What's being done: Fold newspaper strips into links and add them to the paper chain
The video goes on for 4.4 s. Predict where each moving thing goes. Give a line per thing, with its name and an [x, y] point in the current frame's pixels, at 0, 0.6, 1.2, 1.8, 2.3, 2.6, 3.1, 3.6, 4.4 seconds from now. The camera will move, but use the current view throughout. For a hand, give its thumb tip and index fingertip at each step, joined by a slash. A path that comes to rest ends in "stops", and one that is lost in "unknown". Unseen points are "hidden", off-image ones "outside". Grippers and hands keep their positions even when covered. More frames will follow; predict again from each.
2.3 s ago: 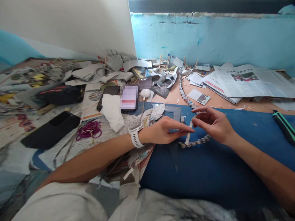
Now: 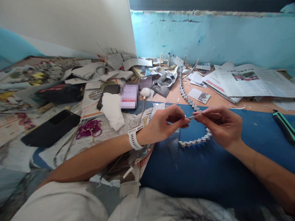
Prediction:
left hand: [190, 123]/[184, 120] [188, 123]/[186, 124] [185, 123]/[190, 122] [186, 123]/[189, 122] [187, 125]/[188, 122] [185, 121]/[186, 119] [189, 122]/[191, 115] [190, 120]/[189, 120] [189, 123]/[192, 119]
right hand: [198, 118]/[203, 115] [196, 120]/[200, 115] [193, 123]/[193, 118] [197, 121]/[195, 118] [199, 120]/[196, 120] [195, 123]/[205, 117] [198, 126]/[192, 124] [194, 131]/[186, 129] [193, 123]/[193, 122]

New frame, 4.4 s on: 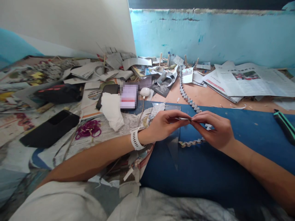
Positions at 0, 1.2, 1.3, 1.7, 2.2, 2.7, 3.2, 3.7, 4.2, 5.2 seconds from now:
right hand: [193, 123]/[193, 122] [192, 126]/[191, 124] [193, 127]/[190, 125] [193, 127]/[189, 124] [193, 126]/[189, 124] [193, 125]/[191, 121] [193, 125]/[191, 122] [194, 125]/[191, 123] [192, 123]/[192, 119] [197, 118]/[198, 115]

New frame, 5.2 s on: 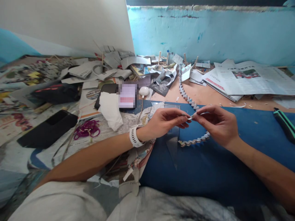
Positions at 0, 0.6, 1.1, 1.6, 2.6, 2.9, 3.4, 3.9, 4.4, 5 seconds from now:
folded newspaper strip link: [192, 117] [191, 118] [191, 117] [190, 120] [188, 120] [189, 120] [188, 119] [188, 120] [190, 124] [191, 121]
left hand: [187, 120]/[190, 119] [189, 123]/[190, 124] [189, 123]/[187, 121] [189, 126]/[188, 121] [187, 123]/[190, 122] [188, 122]/[190, 121] [185, 122]/[190, 120] [185, 124]/[189, 120] [184, 129]/[194, 123] [184, 127]/[196, 119]
right hand: [196, 118]/[198, 114] [195, 119]/[198, 115] [195, 121]/[197, 117] [193, 125]/[196, 121] [194, 123]/[188, 120] [195, 122]/[188, 118] [193, 123]/[187, 119] [192, 128]/[189, 123] [193, 131]/[192, 122] [194, 126]/[195, 123]

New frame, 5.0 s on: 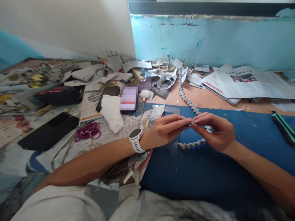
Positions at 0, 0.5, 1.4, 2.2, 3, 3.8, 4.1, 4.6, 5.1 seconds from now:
folded newspaper strip link: hidden hidden hidden hidden hidden [182, 123] [186, 124] [190, 125] [188, 123]
left hand: [184, 129]/[196, 122] [186, 129]/[192, 124] [189, 129]/[191, 125] [189, 127]/[190, 125] [184, 129]/[189, 127] [181, 122]/[187, 121] [186, 124]/[186, 121] [190, 131]/[192, 126] [186, 123]/[188, 123]
right hand: [194, 128]/[195, 125] [194, 128]/[193, 124] [196, 129]/[191, 127] [193, 129]/[189, 126] [193, 129]/[188, 126] [194, 119]/[194, 120] [191, 126]/[188, 118] [192, 127]/[191, 125] [191, 127]/[191, 126]

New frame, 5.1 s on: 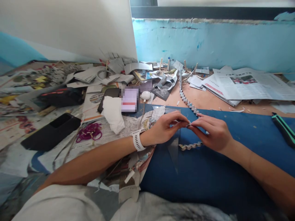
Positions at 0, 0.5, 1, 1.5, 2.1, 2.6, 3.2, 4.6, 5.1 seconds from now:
folded newspaper strip link: [189, 124] [186, 121] [183, 119] [182, 122] [182, 118] [188, 123] [186, 126] [185, 128] [186, 128]
left hand: [186, 124]/[189, 124] [179, 122]/[188, 124] [177, 118]/[183, 120] [179, 123]/[184, 128] [180, 123]/[185, 117] [182, 130]/[187, 124] [184, 128]/[183, 126] stops
right hand: [192, 128]/[192, 128] [187, 166]/[183, 146] [198, 121]/[195, 114] [199, 123]/[196, 117] [197, 126]/[193, 122] [194, 129]/[191, 125] [190, 131]/[187, 125] [189, 133]/[185, 127] [190, 133]/[185, 127]

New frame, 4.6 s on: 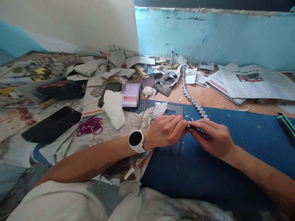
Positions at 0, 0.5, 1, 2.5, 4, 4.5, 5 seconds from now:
left hand: [188, 128]/[184, 126] [186, 128]/[185, 126] [186, 124]/[186, 119] [187, 131]/[190, 130] [186, 132]/[186, 130] [187, 131]/[187, 127] [185, 121]/[183, 114]
right hand: [192, 130]/[188, 125] [192, 131]/[188, 124] [200, 127]/[197, 122] [196, 132]/[196, 128] [194, 137]/[190, 131] [194, 134]/[190, 129] [196, 130]/[195, 126]

